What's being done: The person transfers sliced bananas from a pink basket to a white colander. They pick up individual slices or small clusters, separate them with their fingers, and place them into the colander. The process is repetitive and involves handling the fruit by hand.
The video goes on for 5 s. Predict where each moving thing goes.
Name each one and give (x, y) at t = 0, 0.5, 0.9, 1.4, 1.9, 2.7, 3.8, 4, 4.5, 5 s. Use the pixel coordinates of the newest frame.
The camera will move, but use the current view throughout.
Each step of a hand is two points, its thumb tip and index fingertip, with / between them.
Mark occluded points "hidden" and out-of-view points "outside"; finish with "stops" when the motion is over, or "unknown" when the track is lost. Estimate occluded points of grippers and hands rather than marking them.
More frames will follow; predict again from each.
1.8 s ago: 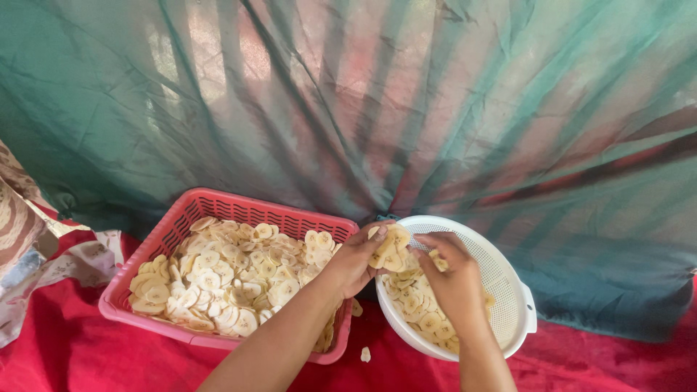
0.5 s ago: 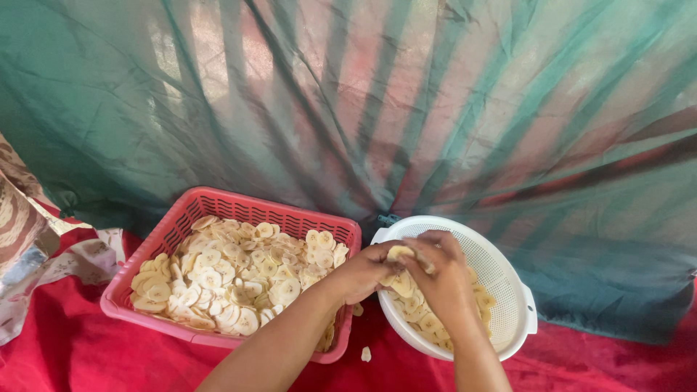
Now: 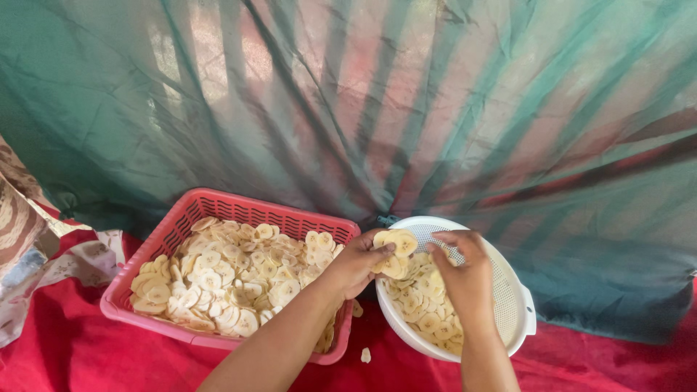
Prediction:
clump of banana slices: (394, 252) (395, 251) (396, 254) (395, 257) (395, 265) (395, 271) (395, 276) (397, 268) (405, 271) (405, 272)
left hand: (393, 245)/(400, 238) (392, 241)/(400, 236) (393, 246)/(404, 238) (394, 247)/(403, 240) (389, 240)/(405, 242) (393, 243)/(410, 248) (397, 243)/(412, 253) (396, 249)/(410, 244) (408, 266)/(418, 237) (412, 262)/(422, 248)
right hand: (428, 247)/(435, 234) (411, 260)/(420, 252) (428, 247)/(430, 233) (412, 253)/(414, 240) (412, 266)/(410, 251) (407, 271)/(407, 248) (410, 262)/(411, 253) (412, 259)/(414, 249) (409, 253)/(423, 249) (418, 257)/(417, 245)

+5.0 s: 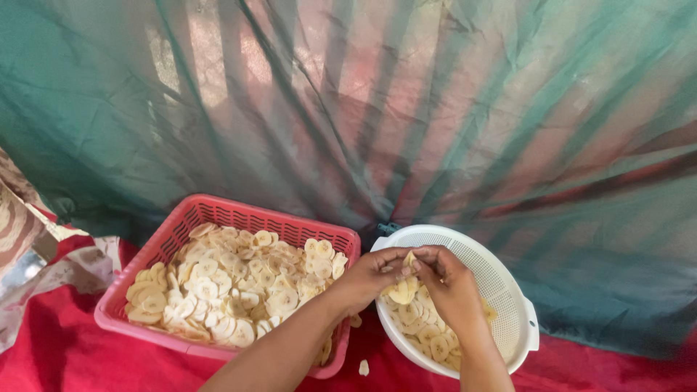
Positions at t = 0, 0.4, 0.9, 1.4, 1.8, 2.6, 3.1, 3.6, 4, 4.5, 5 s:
clump of banana slices: (403, 282) (388, 264) (396, 280) (384, 255) (390, 261) (392, 257) stops
left hand: (410, 271)/(420, 256) (389, 246)/(401, 245) (398, 251)/(414, 250) (361, 225)/(378, 219) (377, 250)/(391, 225) (385, 267)/(389, 217) (378, 261)/(386, 217) (388, 271)/(393, 221) (385, 268)/(387, 214) (387, 273)/(389, 218) (384, 267)/(387, 215)
right hand: (416, 266)/(414, 253) (434, 251)/(435, 250) (425, 257)/(426, 248) (413, 270)/(407, 260) (398, 270)/(398, 260) (406, 268)/(405, 255) (400, 277)/(399, 259) (403, 267)/(405, 260) (423, 256)/(428, 241) (408, 270)/(412, 250) (436, 253)/(434, 241)

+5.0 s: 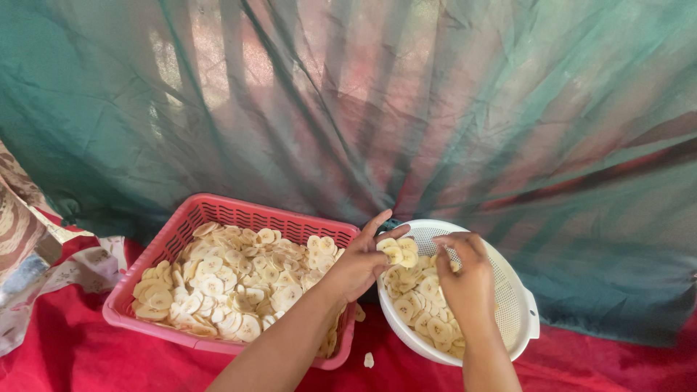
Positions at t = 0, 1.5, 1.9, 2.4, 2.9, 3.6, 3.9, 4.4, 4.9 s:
clump of banana slices: (397, 253) (397, 249) (400, 272) (400, 267) (401, 270) (401, 264) (399, 266) (407, 272) (396, 246)
left hand: (387, 263)/(391, 212) (377, 243)/(383, 208) (398, 253)/(406, 242) (398, 248)/(408, 249) (401, 251)/(410, 251) (398, 249)/(399, 248) (393, 248)/(400, 235) (400, 282)/(401, 223) (386, 247)/(377, 216)
right hand: (439, 249)/(437, 237) (437, 247)/(437, 240) (425, 252)/(430, 243) (411, 265)/(411, 245) (410, 267)/(410, 243) (425, 253)/(429, 237) (439, 247)/(437, 240) (407, 267)/(408, 259) (448, 244)/(455, 235)

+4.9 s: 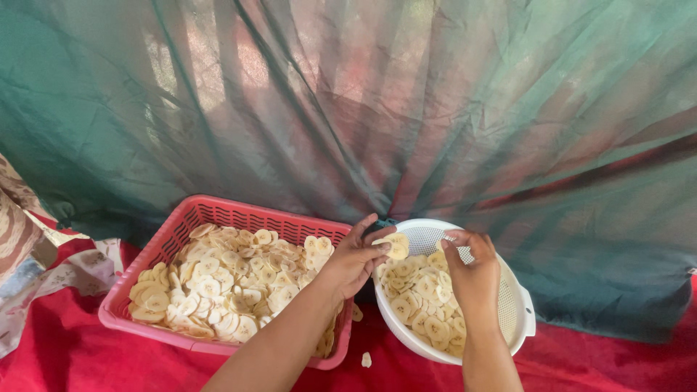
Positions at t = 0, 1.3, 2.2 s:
clump of banana slices: (393, 246) (401, 266) (391, 242)
left hand: (383, 247)/(374, 216) (394, 277)/(400, 226) (377, 252)/(377, 216)
right hand: (444, 243)/(451, 234) (405, 262)/(408, 255) (439, 249)/(449, 238)

